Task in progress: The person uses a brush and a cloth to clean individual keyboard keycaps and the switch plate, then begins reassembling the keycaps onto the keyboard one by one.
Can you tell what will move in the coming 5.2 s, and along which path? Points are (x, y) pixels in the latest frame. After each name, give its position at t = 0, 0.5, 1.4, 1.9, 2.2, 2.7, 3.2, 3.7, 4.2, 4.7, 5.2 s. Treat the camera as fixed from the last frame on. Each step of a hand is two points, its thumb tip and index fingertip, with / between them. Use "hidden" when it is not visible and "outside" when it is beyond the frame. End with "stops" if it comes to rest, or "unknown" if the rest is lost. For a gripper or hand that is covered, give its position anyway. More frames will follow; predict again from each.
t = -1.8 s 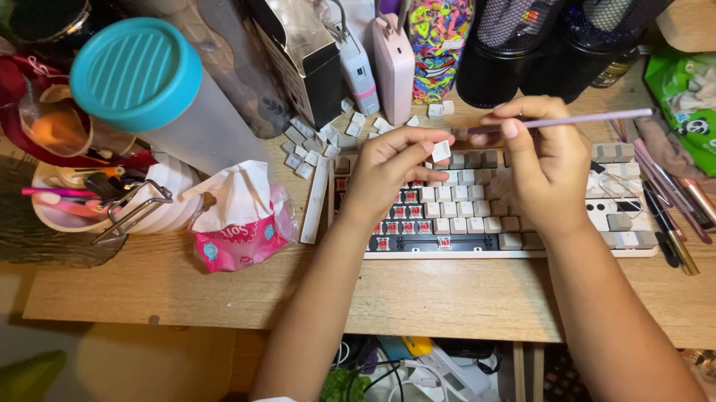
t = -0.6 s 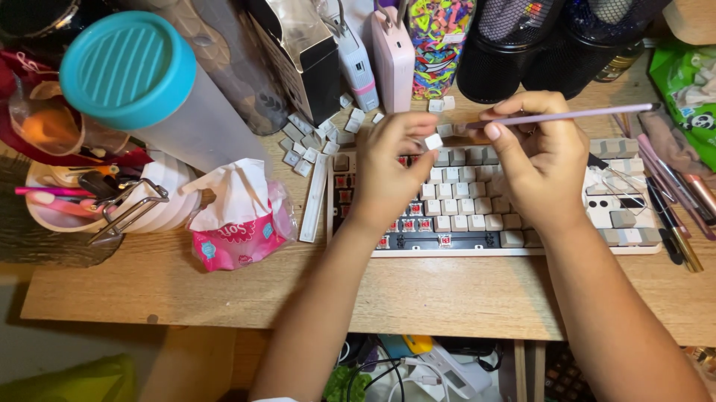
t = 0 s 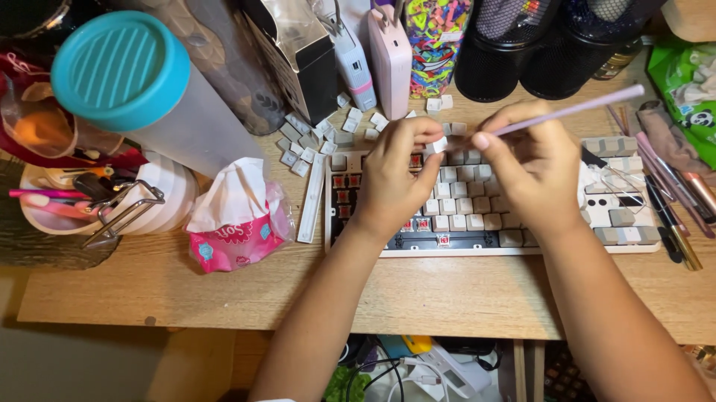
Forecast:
white keycap: (437, 144) (442, 146) (444, 148) (443, 149) (445, 148) (456, 159) (445, 138) (460, 140) (459, 162) (465, 161) (471, 161)
thin lilac brush: (546, 117) (542, 125) (539, 104) (522, 112) (535, 100) (488, 176) (471, 181) stops
white wet wipe: hidden hidden hidden hidden hidden hidden (509, 128) (489, 146) (480, 156) (488, 144) (500, 151)
left hand: (440, 153)/(434, 128) (441, 154)/(437, 137) (447, 157)/(437, 131) (443, 155)/(441, 128) (450, 157)/(439, 128) (462, 164)/(458, 148) (438, 131)/(446, 114) (455, 151)/(461, 124) (457, 158)/(459, 150) (457, 157)/(463, 145) (460, 158)/(472, 145)
right hand: (481, 137)/(493, 131) (474, 140)/(487, 135) (490, 118)/(504, 119) (476, 133)/(488, 125) (495, 119)/(504, 113) (499, 182)/(511, 165) (514, 119)/(517, 112) (481, 152)/(483, 139) (471, 167)/(474, 150) (473, 150)/(472, 145) (478, 148)/(481, 146)

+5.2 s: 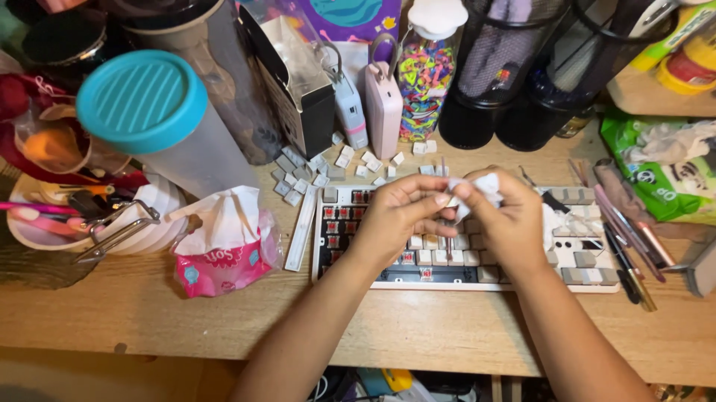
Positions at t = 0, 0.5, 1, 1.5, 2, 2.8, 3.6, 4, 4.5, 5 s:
white keycap: (452, 200) (448, 185) (442, 183) (440, 181) (446, 191) (445, 193) (442, 191) (444, 192) (447, 193) (440, 187)
white wet wipe: (478, 192) (489, 184) (490, 184) (479, 197) (465, 204) (470, 204) (483, 188) (468, 201) (471, 195) (473, 191)
left hand: (442, 196)/(453, 186) (435, 188)/(442, 176) (430, 187)/(435, 170) (432, 187)/(436, 169) (436, 195)/(434, 191) (434, 196)/(435, 191) (441, 192)/(447, 177) (439, 196)/(447, 184) (445, 202)/(449, 174) (435, 189)/(440, 175)
right hand: (458, 189)/(461, 186) (466, 184)/(473, 180) (474, 189)/(469, 175) (467, 199)/(469, 188) (451, 207)/(456, 202) (452, 206)/(465, 201) (468, 192)/(473, 177) (455, 199)/(455, 194) (455, 188)/(455, 183) (463, 189)/(460, 185)

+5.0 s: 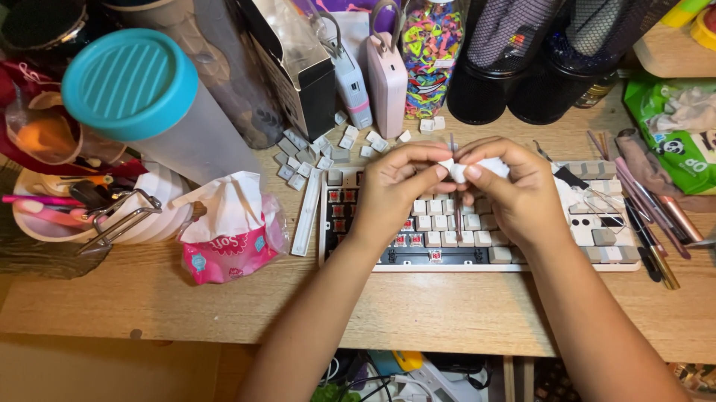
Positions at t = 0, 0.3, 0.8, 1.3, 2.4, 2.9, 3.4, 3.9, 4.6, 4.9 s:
white keycap: (446, 166) (448, 165) (444, 171) (458, 172) (457, 172) (450, 176) (450, 177) (449, 178) (455, 182) (457, 183)
white wet wipe: (481, 170) (476, 172) (471, 176) (487, 168) (490, 162) (486, 170) (496, 160) (492, 170) (486, 169) (501, 157)
left hand: (441, 169)/(447, 153) (440, 168)/(443, 155) (437, 168)/(446, 155) (449, 174)/(458, 160) (456, 178)/(458, 153) (451, 181)/(448, 167) (452, 177)/(446, 167) (450, 183)/(443, 170) (457, 190)/(447, 179) (457, 189)/(450, 173)
right hand: (471, 168)/(468, 163) (458, 177)/(459, 158) (453, 178)/(465, 169) (475, 161)/(471, 158) (474, 160)/(472, 157) (472, 171)/(471, 164) (478, 155)/(491, 147) (473, 170)/(478, 158) (462, 170)/(468, 163) (485, 152)/(505, 142)

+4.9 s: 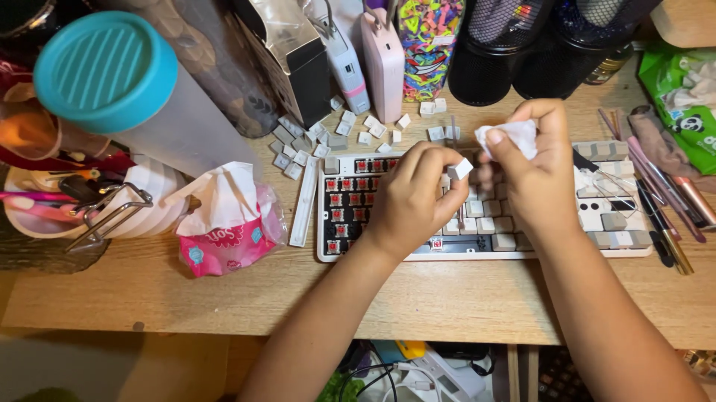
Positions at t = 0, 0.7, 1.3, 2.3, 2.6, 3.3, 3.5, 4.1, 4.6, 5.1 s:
white keycap: (461, 169) (445, 146) (452, 152) (447, 156) (452, 159) (446, 152) (448, 157) (454, 166) hidden hidden
white wet wipe: (509, 140) (494, 157) (464, 162) (462, 169) (478, 168) (504, 156) (499, 161) (484, 166) (461, 183) (480, 170)
left hand: (461, 175)/(453, 158) (429, 140)/(449, 134) (445, 154)/(458, 144) (445, 156)/(453, 143) (447, 163)/(456, 146) (427, 139)/(455, 138) (434, 142)/(457, 146) (449, 152)/(461, 160) (443, 148)/(437, 156) (457, 159)/(447, 160)
right hand: (492, 134)/(514, 122) (476, 151)/(483, 146) (467, 159)/(466, 152) (470, 176)/(458, 159) (466, 164)/(457, 166) (487, 152)/(487, 148) (478, 157)/(485, 143) (463, 155)/(474, 156) (446, 176)/(451, 172) (463, 165)/(453, 163)

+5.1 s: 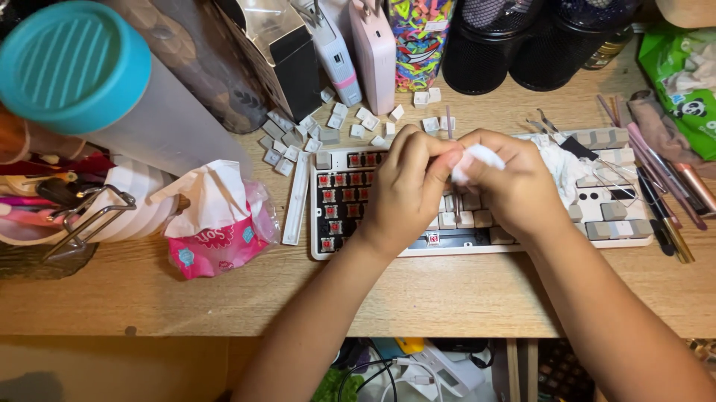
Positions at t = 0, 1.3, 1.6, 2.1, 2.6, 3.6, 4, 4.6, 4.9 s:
white keycap: hidden (422, 132) (426, 134) (434, 139) (412, 120) (457, 141) (461, 147) (448, 137) (445, 142)
white wet wipe: (478, 162) (505, 151) (488, 154) (488, 154) (488, 154) (488, 154) (488, 154) hidden hidden
crumpled white tissue: (563, 168) hidden hidden hidden hidden (568, 165) (566, 153) (495, 122) (467, 136)
left hand: (454, 152)/(443, 153) (415, 122)/(427, 114) (410, 122)/(439, 119) (417, 125)/(450, 126) (400, 115)/(411, 102) (453, 150)/(461, 126) (458, 156)/(464, 135) (427, 134)/(448, 124) (435, 141)/(447, 134)
right hand: (461, 158)/(450, 156) (479, 137)/(494, 141) (479, 134)/(491, 137) (481, 131)/(493, 134) (490, 118)/(484, 107) (558, 169)/(586, 142) (565, 142)/(572, 134) (494, 121)/(496, 116) (465, 151)/(463, 143)

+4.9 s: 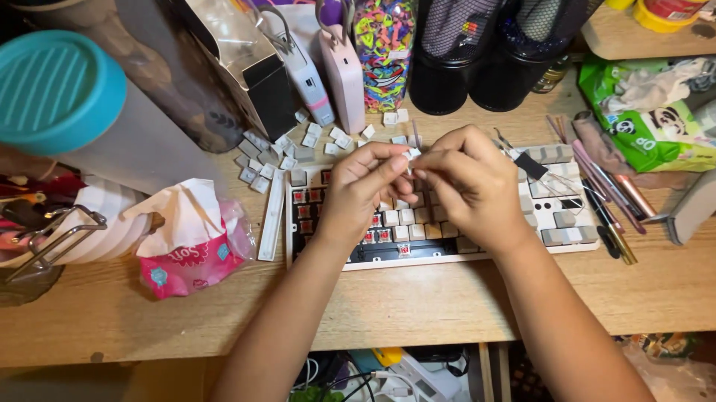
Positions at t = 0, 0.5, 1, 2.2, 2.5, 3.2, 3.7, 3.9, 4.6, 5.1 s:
white keycap: (407, 161) (412, 157) (421, 164) (410, 164) (388, 141) (410, 157) stops
crumpled white tissue: (415, 156) (424, 173) (441, 150) (437, 152) (447, 153) (438, 169) (425, 174) (436, 171) (456, 164) (428, 168)
left hand: (398, 160)/(409, 153) (416, 177)/(415, 146) (422, 180)/(420, 156) (422, 175)/(412, 149) (377, 145)/(398, 137) (398, 158)/(416, 171) (393, 161)/(411, 169) (392, 163)/(412, 142) (393, 155)/(416, 149) (399, 160)/(414, 149)
right hand: (423, 169)/(420, 161) (419, 174)/(421, 166) (449, 136)/(451, 130) (435, 148)/(439, 142) (446, 147)/(444, 137) (424, 160)/(427, 152) (416, 173)/(416, 168) (424, 166)/(426, 165) (438, 155)/(450, 149) (422, 166)/(418, 159)

